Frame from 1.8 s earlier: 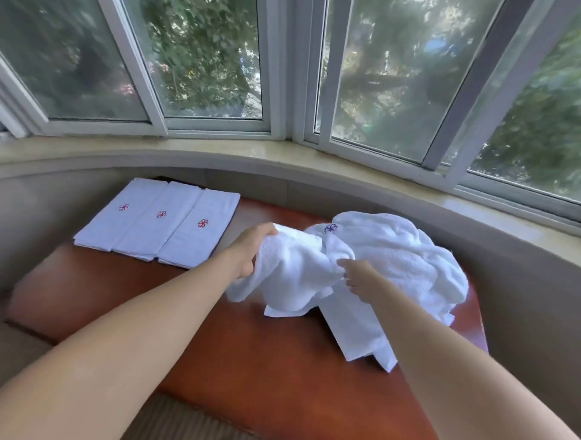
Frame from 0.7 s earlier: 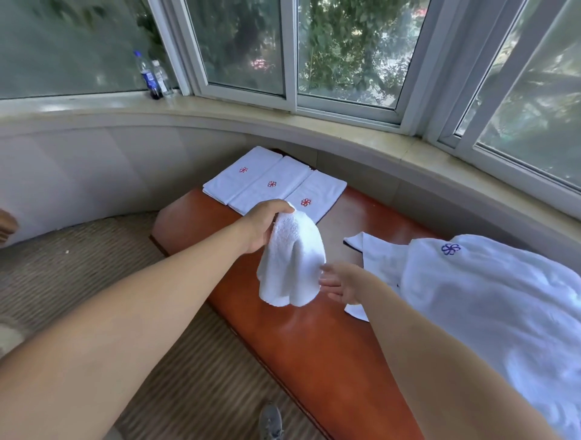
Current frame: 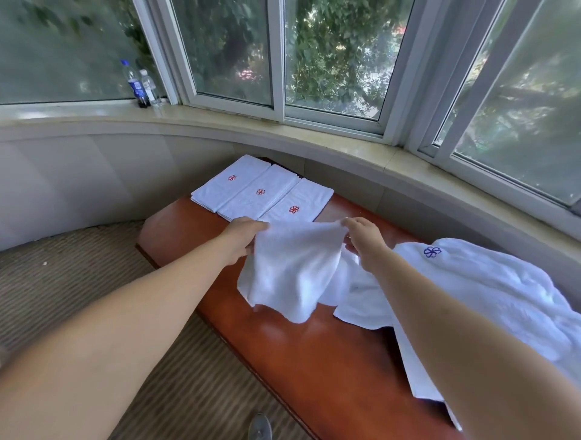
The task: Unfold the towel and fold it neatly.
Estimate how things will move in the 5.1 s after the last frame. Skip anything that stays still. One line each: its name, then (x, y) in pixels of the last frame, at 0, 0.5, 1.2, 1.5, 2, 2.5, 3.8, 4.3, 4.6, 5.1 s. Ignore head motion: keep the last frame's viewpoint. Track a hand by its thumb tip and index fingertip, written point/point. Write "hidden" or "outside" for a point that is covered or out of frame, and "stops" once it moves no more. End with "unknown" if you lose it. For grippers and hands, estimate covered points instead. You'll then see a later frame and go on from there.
white towel with red flower: (292, 266) (357, 243) (376, 256) (360, 251) (344, 240) (338, 243) (329, 251) (317, 245) (311, 259) (302, 285)
left hand: (269, 227)/(266, 230) (304, 266)/(304, 269) (330, 232)/(340, 235) (301, 206)/(300, 210) (289, 183)/(285, 188) (275, 183)/(267, 188) (238, 198)/(238, 191) (236, 208)/(241, 202) (234, 239)/(235, 238) (239, 218)/(240, 212)
right hand: (342, 225)/(340, 229) (370, 166)/(369, 178) (425, 181)/(426, 185) (432, 224)/(446, 227) (415, 259)/(426, 260) (415, 223)/(405, 233) (422, 211)/(425, 208) (428, 218)/(422, 226) (405, 247)/(402, 247) (390, 240)/(384, 236)

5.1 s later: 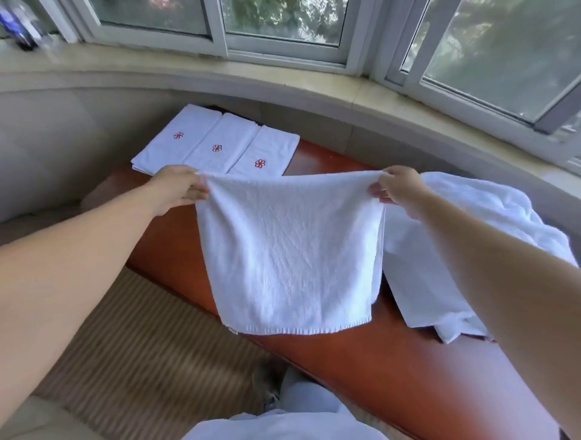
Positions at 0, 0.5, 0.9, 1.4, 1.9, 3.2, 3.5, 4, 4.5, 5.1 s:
white towel with red flower: (292, 249) (287, 248) (286, 247) (290, 243) (288, 245) (275, 183) (268, 173) (257, 127) (284, 175) (281, 216)
left hand: (204, 185)/(203, 177) (226, 286)/(214, 274) (218, 295)/(216, 299) (219, 276)/(221, 277) (229, 267)/(230, 267) (194, 162)/(197, 166) (165, 140)/(164, 137) outside outside (188, 147)/(193, 146)
right hand: (381, 184)/(373, 181) (342, 286)/(347, 280) (340, 285)/(344, 286) (354, 246)/(356, 246) (348, 255)/(348, 257) (365, 150)/(352, 146) (393, 119)/(378, 115) outside outside (367, 139)/(364, 141)

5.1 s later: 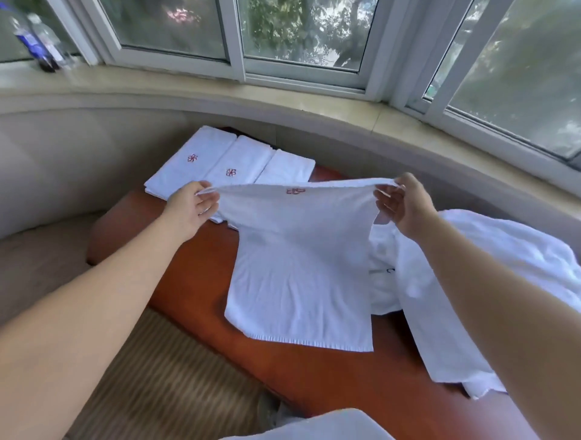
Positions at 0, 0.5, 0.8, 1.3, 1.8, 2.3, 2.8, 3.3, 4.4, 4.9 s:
white towel with red flower: (300, 263) (298, 288) (297, 291) (298, 287) (300, 290) (301, 288) (304, 278) (308, 273) (301, 253) (290, 317)
left hand: (204, 187)/(210, 186) (221, 323)/(218, 315) (224, 330)/(220, 326) (234, 288)/(235, 286) (229, 327)/(221, 334) (242, 323)/(231, 331) (232, 299)/(230, 303) (228, 284)/(226, 284) (190, 213)/(191, 201) (171, 279)/(179, 272)
right hand: (394, 183)/(390, 184) (372, 340)/(372, 347) (370, 352)/(375, 357) (362, 316)/(365, 315) (371, 345)/(374, 349) (362, 340)/(363, 347) (380, 315)/(382, 320) (392, 295)/(392, 300) (409, 230)/(408, 213) (405, 280)/(402, 285)

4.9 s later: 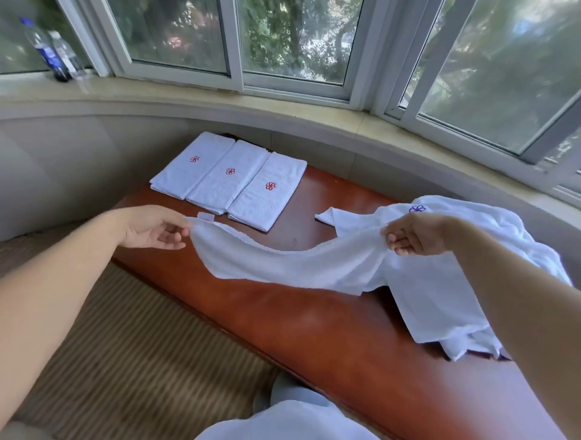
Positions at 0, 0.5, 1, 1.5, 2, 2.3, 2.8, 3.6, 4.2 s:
white towel with red flower: (290, 266) (284, 261) (284, 273) (282, 285) (281, 287) (281, 286) (281, 289) (273, 280) (306, 290)
left hand: (192, 232)/(195, 233) (226, 225)/(225, 223) (221, 236)/(221, 245) (210, 299)/(214, 296) (206, 307)/(212, 301) (257, 296)/(254, 281) (251, 290)/(248, 273) (324, 279)/(328, 263) (333, 269)/(335, 267)
right hand: (385, 235)/(382, 238) (348, 230)/(348, 226) (351, 253)/(352, 253) (347, 308)/(347, 307) (347, 317)/(350, 315) (316, 298)/(318, 289) (319, 295)/(322, 277) (347, 305)/(356, 300) (338, 300)/(340, 298)

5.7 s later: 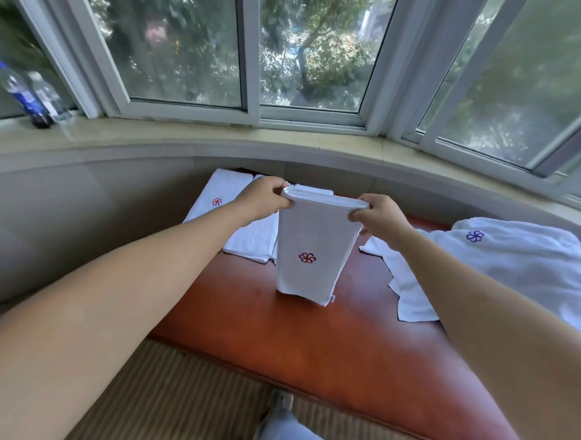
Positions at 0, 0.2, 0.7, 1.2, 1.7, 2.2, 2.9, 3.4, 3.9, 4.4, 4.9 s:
white towel with red flower: (313, 247) (316, 226) (311, 208) (306, 209) (305, 225) (305, 224) (310, 206) (307, 221) stops
left hand: (292, 205)/(288, 202) (300, 188)/(296, 184) (302, 161)/(298, 158) (299, 161)/(298, 160) (298, 179)/(296, 178) (292, 206)/(284, 209) (295, 215)/(294, 218) (281, 251)/(279, 247) (281, 252)/(281, 235) (286, 261)/(292, 256) (349, 228)/(355, 215)
right hand: (355, 219)/(353, 216) (357, 203)/(356, 200) (348, 175)/(347, 172) (337, 174)/(335, 173) (327, 186)/(328, 189) (317, 212)/(321, 216) (324, 221)/(322, 224) (318, 262)/(318, 262) (321, 264)/(327, 259) (319, 274)/(318, 267) (362, 237)/(370, 227)

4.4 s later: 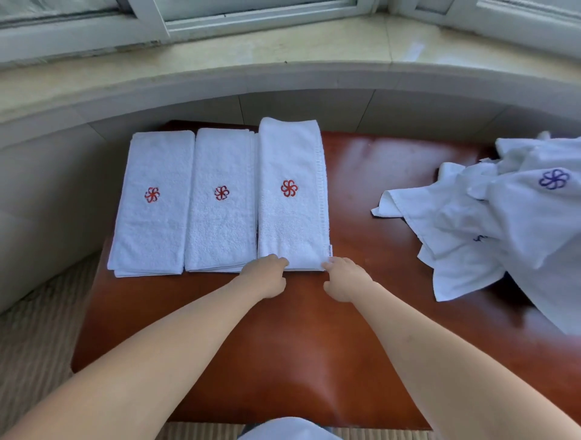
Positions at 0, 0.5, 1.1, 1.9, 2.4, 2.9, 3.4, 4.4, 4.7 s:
white towel with purple flower: (543, 209) (543, 209) (543, 209) (543, 209) outside outside outside (513, 201) (429, 253)
left hand: (281, 276)/(286, 259) (375, 232)/(377, 201) outside outside outside outside outside outside (452, 248)/(429, 206)
right hand: (330, 281)/(325, 264) (398, 242)/(404, 215) outside outside outside outside outside outside (576, 279)/(561, 276)

